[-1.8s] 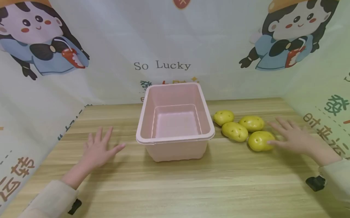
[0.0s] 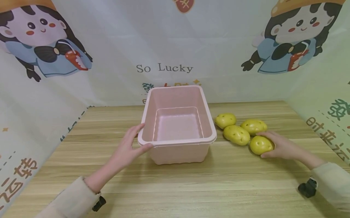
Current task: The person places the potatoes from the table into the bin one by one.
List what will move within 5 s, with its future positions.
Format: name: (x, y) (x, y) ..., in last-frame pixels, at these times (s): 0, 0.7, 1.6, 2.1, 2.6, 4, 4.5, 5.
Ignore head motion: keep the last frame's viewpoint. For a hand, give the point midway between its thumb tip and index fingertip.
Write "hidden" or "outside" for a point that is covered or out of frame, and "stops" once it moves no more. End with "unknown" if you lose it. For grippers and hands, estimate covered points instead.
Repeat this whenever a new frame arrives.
yellow potato: (262, 145) (263, 140) (261, 118) (256, 101) (244, 88) (206, 74) (192, 77) (177, 82)
right hand: (249, 143) (250, 138) (247, 117) (243, 101) (231, 90) (199, 77) (186, 79) (174, 84)

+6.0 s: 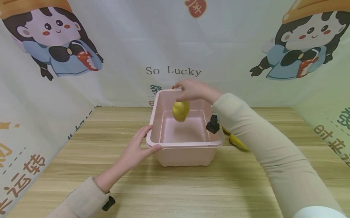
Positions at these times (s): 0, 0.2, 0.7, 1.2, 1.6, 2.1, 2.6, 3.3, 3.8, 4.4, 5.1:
yellow potato: (181, 110) (175, 129) stops
right hand: (171, 96) (171, 93) (180, 88) (191, 88) (207, 90) (219, 96) (227, 103) (232, 115) (232, 124) (230, 129) (229, 135)

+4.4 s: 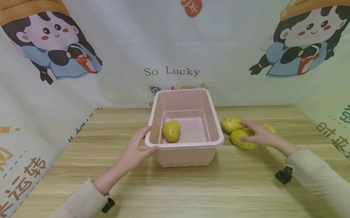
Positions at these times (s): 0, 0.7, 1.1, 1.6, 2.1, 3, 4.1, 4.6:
yellow potato: (243, 139) (241, 138) (241, 138) (241, 139) (241, 139) (242, 132) (242, 118) (241, 110)
right hand: (230, 129) (229, 135) (228, 136) (229, 137) (229, 137) (230, 130) (230, 116) (228, 110)

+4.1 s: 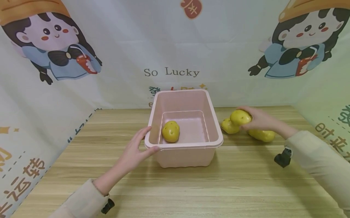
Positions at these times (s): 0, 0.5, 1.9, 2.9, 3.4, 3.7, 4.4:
yellow potato: (241, 118) (240, 111) (222, 96) (204, 91) (193, 90) (188, 93) (181, 97)
right hand: (229, 117) (228, 111) (211, 96) (195, 92) (185, 91) (180, 94) (173, 99)

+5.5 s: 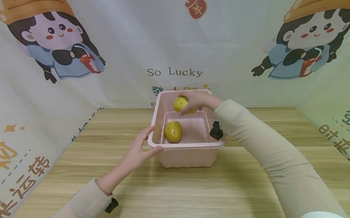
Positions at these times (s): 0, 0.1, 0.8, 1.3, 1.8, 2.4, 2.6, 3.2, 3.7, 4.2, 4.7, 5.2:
yellow potato: (183, 105) (183, 105) (193, 136) stops
right hand: (174, 105) (174, 105) (187, 95) (200, 93) (211, 95) (226, 101) (229, 103) (237, 110) (243, 118) (245, 124) (246, 128) (246, 128)

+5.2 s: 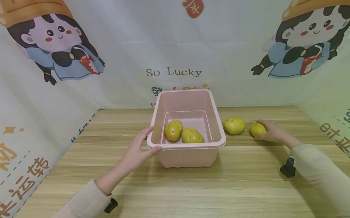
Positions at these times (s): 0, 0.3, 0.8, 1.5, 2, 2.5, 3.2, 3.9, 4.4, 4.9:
yellow potato: (259, 130) (259, 130) (259, 129) (259, 123) (259, 117) (254, 111) (248, 101) (239, 94) (232, 91) (224, 90)
right hand: (246, 128) (246, 127) (245, 126) (246, 121) (246, 115) (242, 110) (236, 101) (227, 94) (220, 91) (213, 90)

